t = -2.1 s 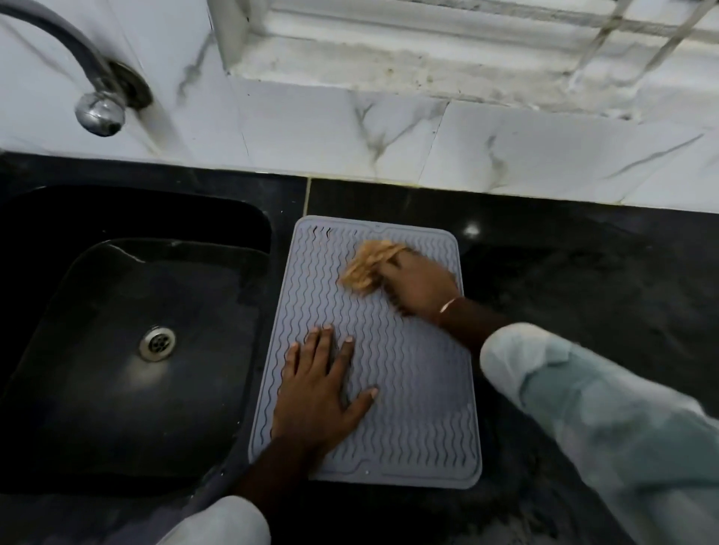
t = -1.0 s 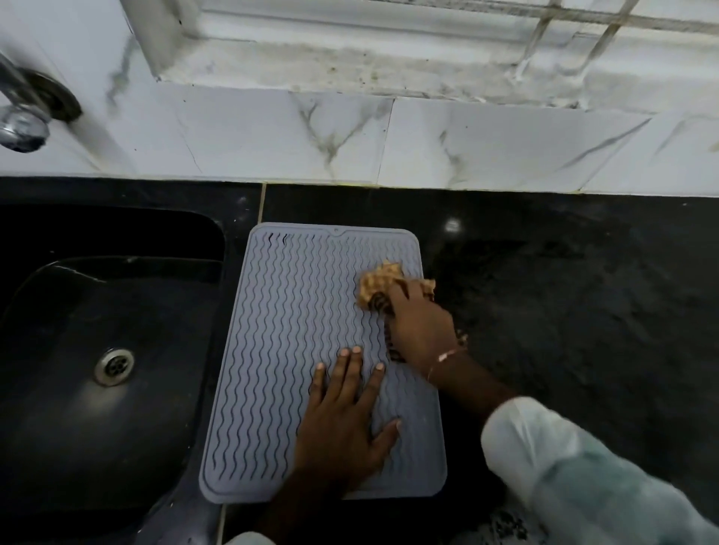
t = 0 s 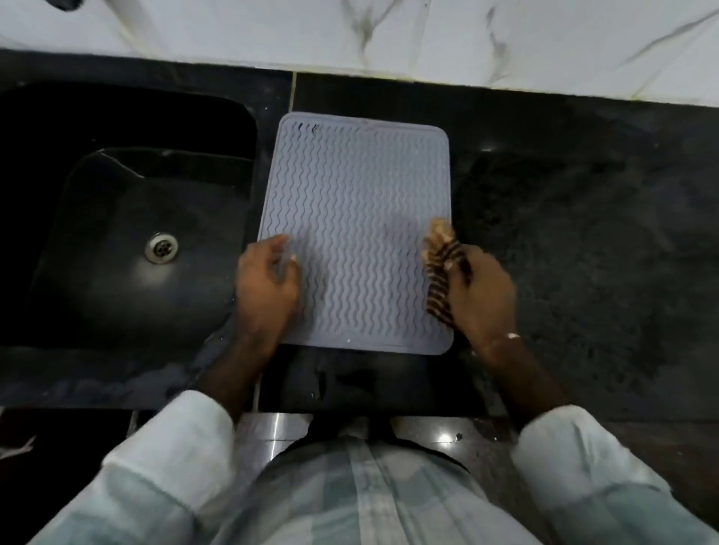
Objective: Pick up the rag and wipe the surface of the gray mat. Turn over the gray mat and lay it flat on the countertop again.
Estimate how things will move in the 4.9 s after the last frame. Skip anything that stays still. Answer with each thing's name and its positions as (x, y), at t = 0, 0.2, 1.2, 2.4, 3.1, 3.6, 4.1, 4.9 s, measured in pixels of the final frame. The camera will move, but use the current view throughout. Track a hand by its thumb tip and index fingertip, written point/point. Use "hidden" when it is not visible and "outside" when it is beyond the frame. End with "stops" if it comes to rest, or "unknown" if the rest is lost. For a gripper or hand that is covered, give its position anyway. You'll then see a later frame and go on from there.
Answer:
gray ribbed silicone mat: (357, 229) (357, 229) (357, 229) (431, 96) (439, 108) (451, 192) (479, 209) (478, 180)
orange and brown checked rag: (443, 270) (327, 294) (483, 330) (490, 329) stops
left hand: (291, 260)/(284, 242) (249, 300)/(220, 277) (271, 314)/(260, 293) outside (384, 23)/(391, 78) (375, 123)/(357, 111) (410, 109)/(399, 122) (390, 90)/(383, 107)
right hand: (450, 266)/(450, 253) (324, 316)/(314, 297) (480, 345)/(483, 320) outside/(523, 17) outside (601, 75)/(611, 110) (644, 148)/(638, 146) (601, 125)/(603, 122)

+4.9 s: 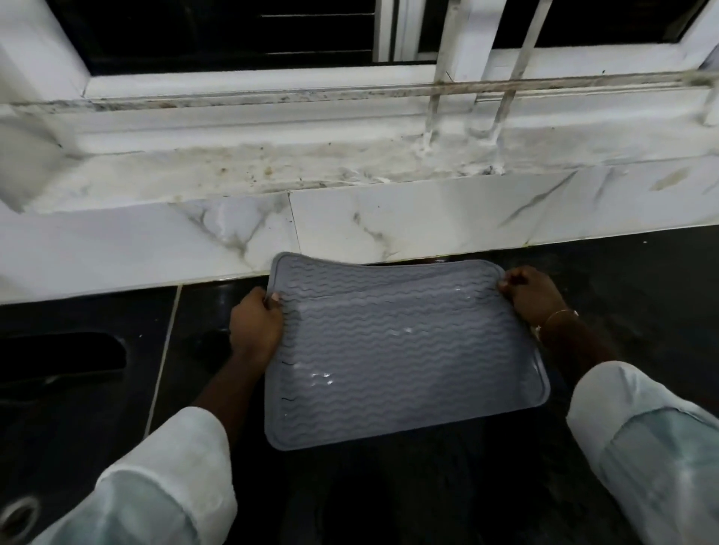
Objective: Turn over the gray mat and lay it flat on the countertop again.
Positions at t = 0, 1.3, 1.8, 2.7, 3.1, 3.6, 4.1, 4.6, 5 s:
gray ribbed silicone mat: (399, 348) (371, 351) (371, 355) (352, 351) stops
left hand: (273, 294)/(271, 309) (251, 331)/(238, 360) (236, 298)/(234, 318) (235, 275)/(222, 296) (238, 315)/(219, 342) (216, 410)/(197, 405) (312, 395)/(296, 347) (291, 427)/(284, 400) outside
right hand: (498, 286)/(499, 283) (462, 309)/(482, 337) (454, 287)/(463, 291) (433, 259)/(440, 274) (444, 293)/(467, 324) (481, 378)/(494, 384) (356, 376)/(372, 332) (386, 407)/(392, 403) outside

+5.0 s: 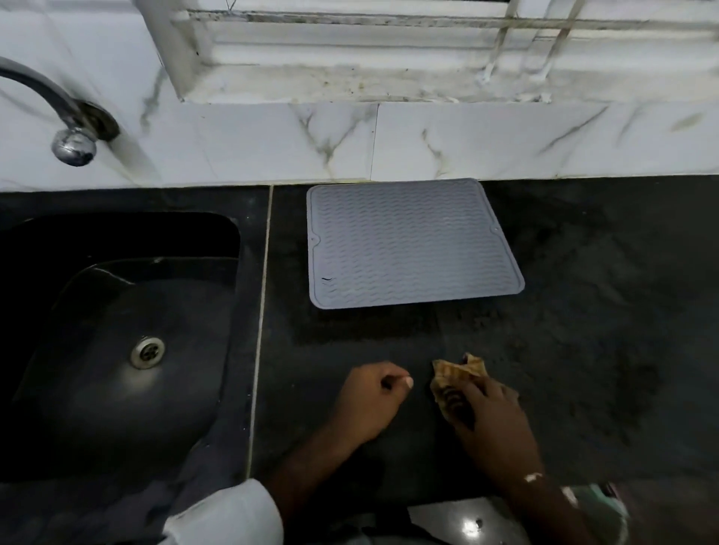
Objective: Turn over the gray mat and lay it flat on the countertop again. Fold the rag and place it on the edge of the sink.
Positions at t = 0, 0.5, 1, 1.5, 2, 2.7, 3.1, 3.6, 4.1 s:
orange and brown checked rag: (461, 388) (357, 378) (282, 346) (247, 354) (238, 344) (246, 301) (256, 222) (257, 216) (271, 215)
left hand: (408, 380)/(410, 379) (303, 396)/(309, 376) (152, 326)/(161, 312) (169, 385)/(195, 362) (126, 334)/(142, 298) (133, 276)/(148, 263) (168, 196)/(172, 182) (198, 207)/(189, 187) (209, 206)/(200, 182)
right hand: (443, 416)/(449, 376) (327, 379)/(316, 365) (227, 342)/(218, 331) (188, 362)/(213, 298) (107, 323)/(67, 288) (206, 252)/(207, 252) (223, 191)/(245, 177) (225, 197)/(248, 192) (250, 189)/(276, 177)

